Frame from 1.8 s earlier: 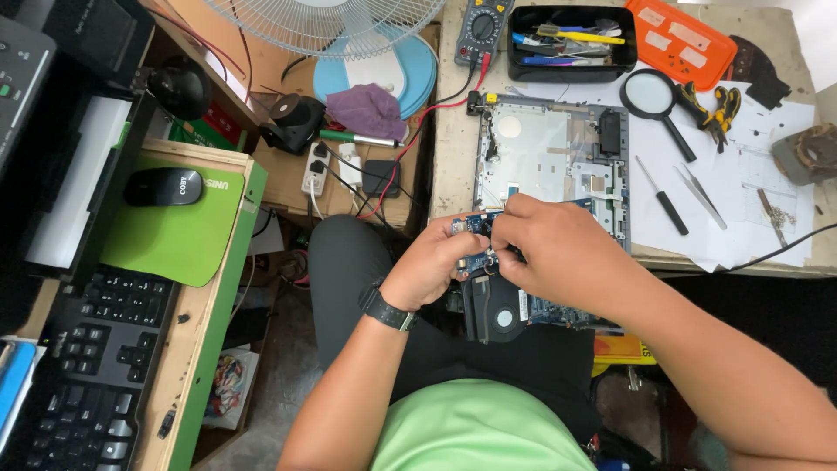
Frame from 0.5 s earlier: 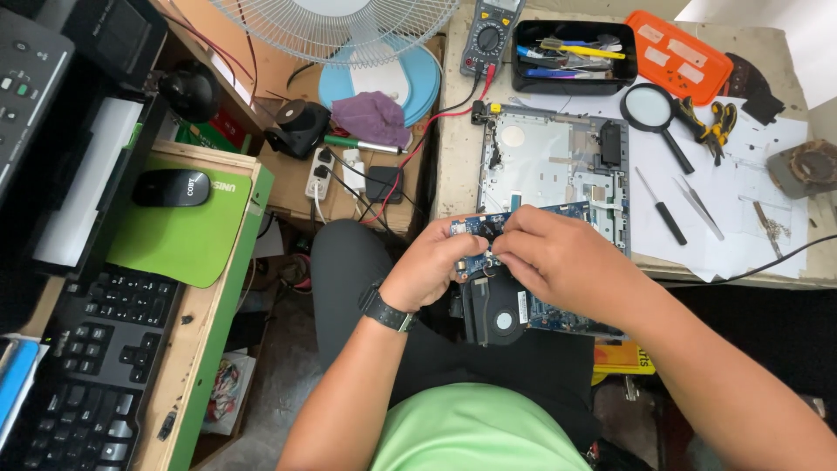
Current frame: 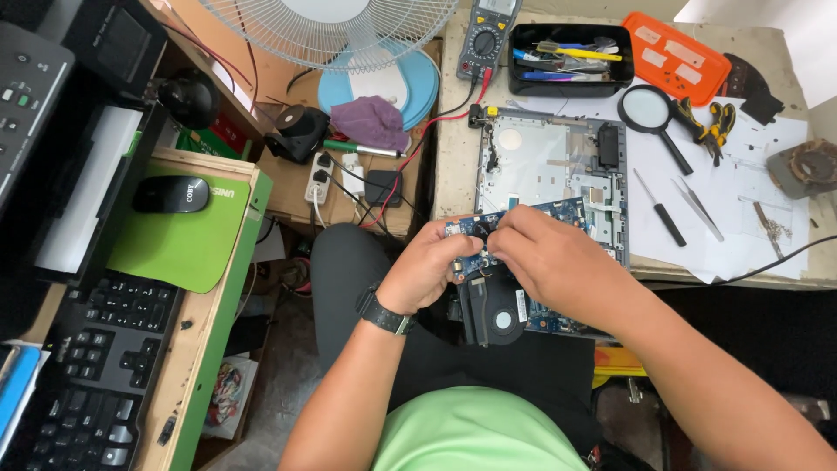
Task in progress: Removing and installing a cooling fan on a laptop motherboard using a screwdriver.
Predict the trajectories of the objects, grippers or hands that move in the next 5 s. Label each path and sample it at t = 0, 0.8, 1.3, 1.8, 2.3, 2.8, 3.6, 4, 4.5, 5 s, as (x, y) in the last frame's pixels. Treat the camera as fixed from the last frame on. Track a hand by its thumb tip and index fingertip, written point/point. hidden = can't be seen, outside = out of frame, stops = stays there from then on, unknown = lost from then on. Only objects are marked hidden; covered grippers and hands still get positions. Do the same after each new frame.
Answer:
blue laptop motherboard with black cooling fan: (507, 271) (515, 233) (524, 220) (539, 202) (527, 179) (504, 191) (512, 221) stops
left hand: (477, 245)/(490, 231) (449, 224)/(472, 201) (460, 218)/(473, 194) (474, 202)/(458, 159) (473, 183)/(439, 130) (448, 185)/(419, 146) (444, 197)/(438, 165) (438, 196)/(437, 172) (437, 204)/(439, 177) (434, 199)/(435, 169)
right hand: (499, 251)/(498, 251) (617, 193)/(606, 175) (615, 218)/(598, 197) (623, 210)/(607, 192) (612, 199)/(604, 178) (588, 216)/(576, 197) (594, 246)/(581, 233) stops

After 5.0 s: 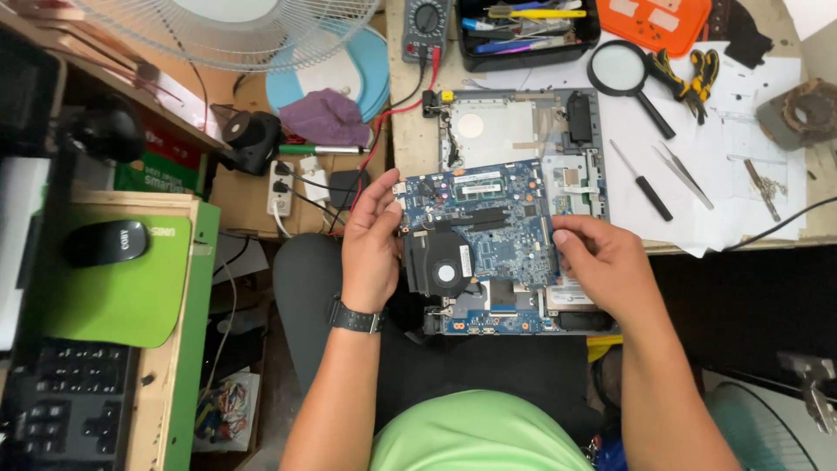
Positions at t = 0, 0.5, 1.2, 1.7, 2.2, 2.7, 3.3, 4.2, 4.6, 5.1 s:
blue laptop motherboard with black cooling fan: (477, 225) (459, 230) (451, 177) (476, 186) (496, 183) (495, 166) (496, 181) stops
left hand: (394, 208)/(391, 173) (363, 213)/(356, 173) (357, 129)/(358, 86) (392, 115)/(401, 66) (394, 100)/(432, 93) (441, 165)/(427, 112) (442, 173)/(430, 139) (439, 180)/(426, 143) stops
right hand: (565, 237)/(555, 226) (559, 239)/(545, 228) (594, 164)/(587, 122) (544, 145)/(533, 115) (560, 157)/(560, 133) (561, 183)/(564, 157) (550, 198)/(558, 176) stops

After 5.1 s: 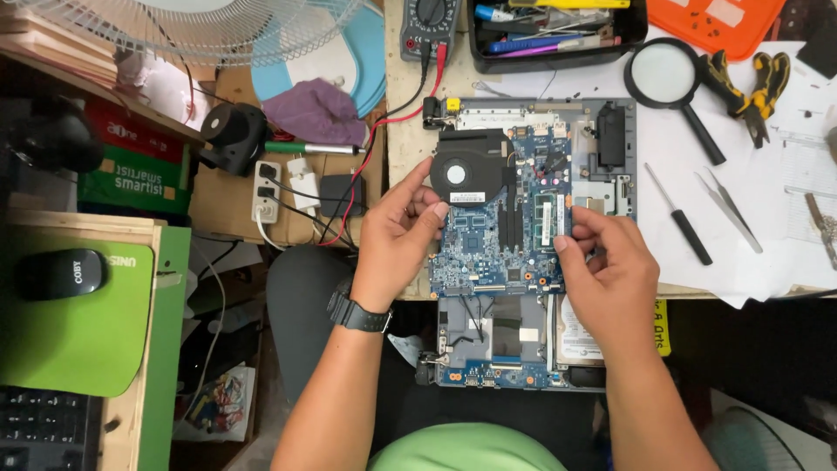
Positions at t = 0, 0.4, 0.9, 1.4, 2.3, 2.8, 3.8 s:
blue laptop motherboard with black cooling fan: (501, 212) (501, 212) (502, 209) (501, 212) (501, 211) (500, 206) (509, 237)
left hand: (440, 209)/(426, 162) (441, 208)/(425, 160) (441, 206)/(424, 160) (441, 207)/(426, 164) (441, 206)/(425, 164) (438, 200)/(421, 159) (454, 244)/(438, 203)
right hand: (564, 239)/(575, 214) (563, 238)/(576, 213) (563, 237)/(576, 214) (563, 239)/(574, 216) (563, 238)/(573, 214) (569, 238)/(577, 212) (599, 238)/(602, 210)

